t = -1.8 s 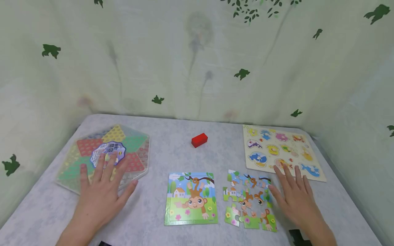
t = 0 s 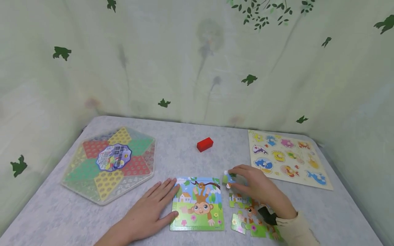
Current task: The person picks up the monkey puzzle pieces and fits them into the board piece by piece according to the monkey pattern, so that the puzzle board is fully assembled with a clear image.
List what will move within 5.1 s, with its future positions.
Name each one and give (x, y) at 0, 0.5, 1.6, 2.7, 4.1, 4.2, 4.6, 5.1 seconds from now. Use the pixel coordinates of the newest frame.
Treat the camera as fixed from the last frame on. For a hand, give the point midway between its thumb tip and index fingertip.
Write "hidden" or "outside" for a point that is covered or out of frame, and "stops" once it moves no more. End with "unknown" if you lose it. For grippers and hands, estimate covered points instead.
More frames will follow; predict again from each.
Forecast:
jigsaw corner piece with sky and leaves: (230, 178) (212, 177) (193, 188) (187, 186) stops
right hand: (223, 180) (205, 179) (183, 189) (179, 189) (234, 180) (237, 180) (242, 181) (246, 185)

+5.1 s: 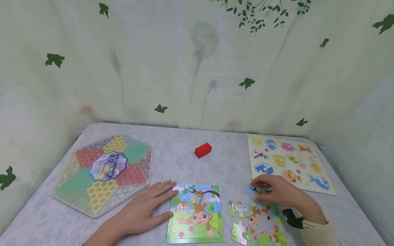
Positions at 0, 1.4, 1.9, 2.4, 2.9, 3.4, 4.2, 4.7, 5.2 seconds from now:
jigsaw edge piece with branch and monkey tail: (256, 191) (256, 192) (248, 184) (235, 183) (219, 184) (206, 192) (198, 195) stops
right hand: (246, 192) (247, 192) (241, 186) (227, 184) (211, 186) (197, 195) (190, 199) stops

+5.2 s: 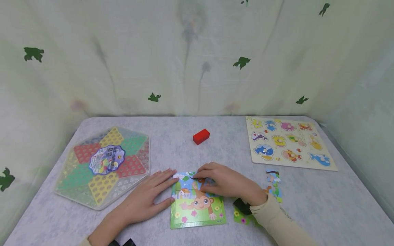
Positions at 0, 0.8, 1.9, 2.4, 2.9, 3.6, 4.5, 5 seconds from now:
jigsaw corner piece with branch end: (273, 178) (273, 178) (273, 178) (273, 178) (273, 178) (272, 176) (261, 173) (252, 172)
right hand: (192, 184) (215, 178) (250, 170) (258, 172) (264, 175) (264, 176) (254, 172) (246, 172)

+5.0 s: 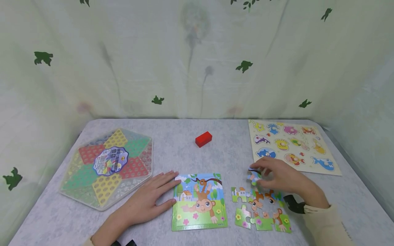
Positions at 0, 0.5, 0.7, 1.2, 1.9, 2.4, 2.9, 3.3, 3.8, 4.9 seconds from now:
jigsaw corner piece with branch end: (254, 176) (243, 177) (238, 179) (227, 177) (219, 181) (214, 185) stops
right hand: (248, 175) (236, 177) (231, 177) (220, 176) (213, 180) (208, 184) (207, 185) (207, 185) (207, 185) (209, 183)

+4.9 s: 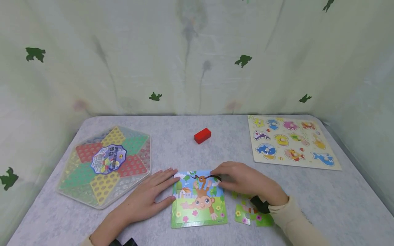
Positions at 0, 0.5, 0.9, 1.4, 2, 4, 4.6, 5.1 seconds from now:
jigsaw edge piece with house: (239, 195) (239, 195) (239, 195) (238, 187) (237, 185) (211, 184) (195, 190) (187, 196)
right hand: (209, 180) (219, 185) (225, 189) (226, 187) (228, 187) (205, 184) (188, 191) (180, 196)

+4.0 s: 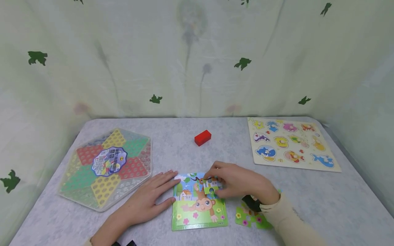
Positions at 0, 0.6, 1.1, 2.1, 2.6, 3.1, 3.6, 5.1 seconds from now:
jigsaw edge piece with house: (212, 186) (196, 192) (187, 198) stops
right hand: (205, 186) (189, 194) (180, 198) (178, 203) (178, 200) (188, 183) (212, 178) (244, 194)

